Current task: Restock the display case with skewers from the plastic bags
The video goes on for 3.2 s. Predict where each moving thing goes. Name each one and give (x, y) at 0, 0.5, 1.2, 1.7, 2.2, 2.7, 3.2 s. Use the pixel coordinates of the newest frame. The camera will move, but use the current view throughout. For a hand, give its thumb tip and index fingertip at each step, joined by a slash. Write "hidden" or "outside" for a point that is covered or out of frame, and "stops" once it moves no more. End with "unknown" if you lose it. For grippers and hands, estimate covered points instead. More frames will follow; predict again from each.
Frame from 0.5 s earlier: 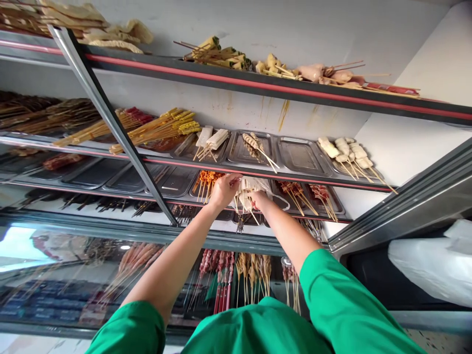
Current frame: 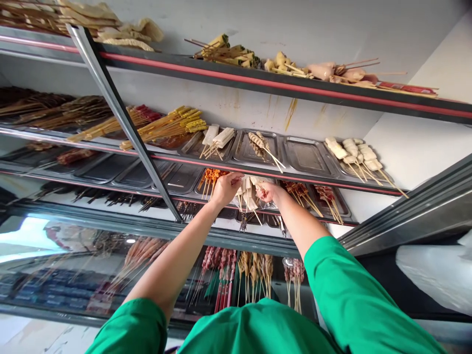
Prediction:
translucent plastic bag: (252, 194) (251, 196) (245, 195) (240, 194) stops
bunch of white slab skewers: (257, 184) (260, 187) (279, 209) (221, 133) (213, 128) (205, 124) (207, 128)
left hand: (241, 182)/(244, 177) (243, 179)/(248, 176) (241, 184)/(245, 181) (214, 160)/(201, 141) (203, 150)/(201, 134) (218, 147)/(218, 135) (217, 151)/(212, 139)
right hand: (256, 185)/(259, 188) (266, 194)/(273, 197) (317, 238)/(331, 245) (225, 150)/(227, 149) unknown

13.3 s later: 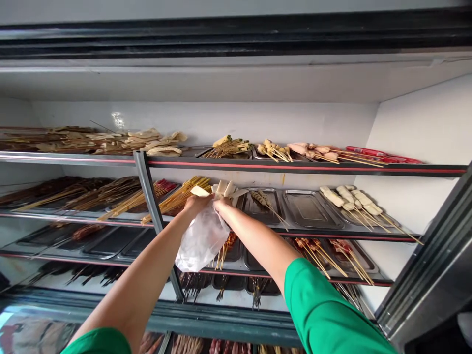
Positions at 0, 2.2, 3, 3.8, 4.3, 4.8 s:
translucent plastic bag: hidden hidden hidden hidden (190, 234) (182, 265)

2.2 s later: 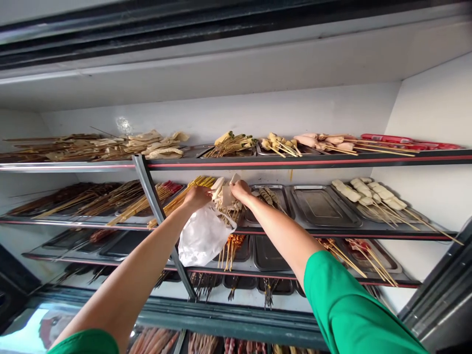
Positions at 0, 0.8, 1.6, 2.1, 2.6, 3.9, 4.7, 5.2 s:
translucent plastic bag: hidden hidden hidden (197, 236) (189, 269) (206, 247) (199, 257) (194, 264)
right hand: (230, 186)/(231, 191) (248, 197)/(247, 197) (242, 189)/(242, 194) (240, 193)/(239, 194) (240, 225)/(247, 227) (251, 209)/(253, 212) (216, 192)/(221, 193) (247, 212)/(252, 217)

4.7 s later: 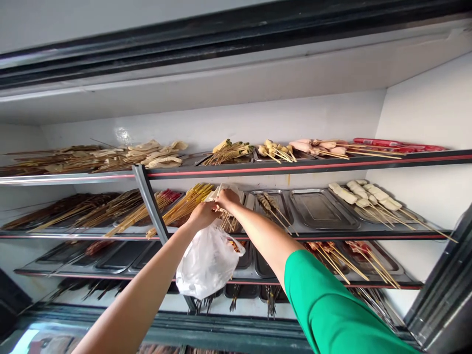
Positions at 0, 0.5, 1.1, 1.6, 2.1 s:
translucent plastic bag: (199, 266) (194, 274) (196, 284) (196, 281) hidden
single white slab skewer: (250, 203) (249, 205) (244, 190) (226, 190) hidden
right hand: (215, 199)/(220, 200) (246, 219)/(251, 223) (242, 201)/(243, 205) (222, 201)/(226, 203) (231, 205)/(235, 213)

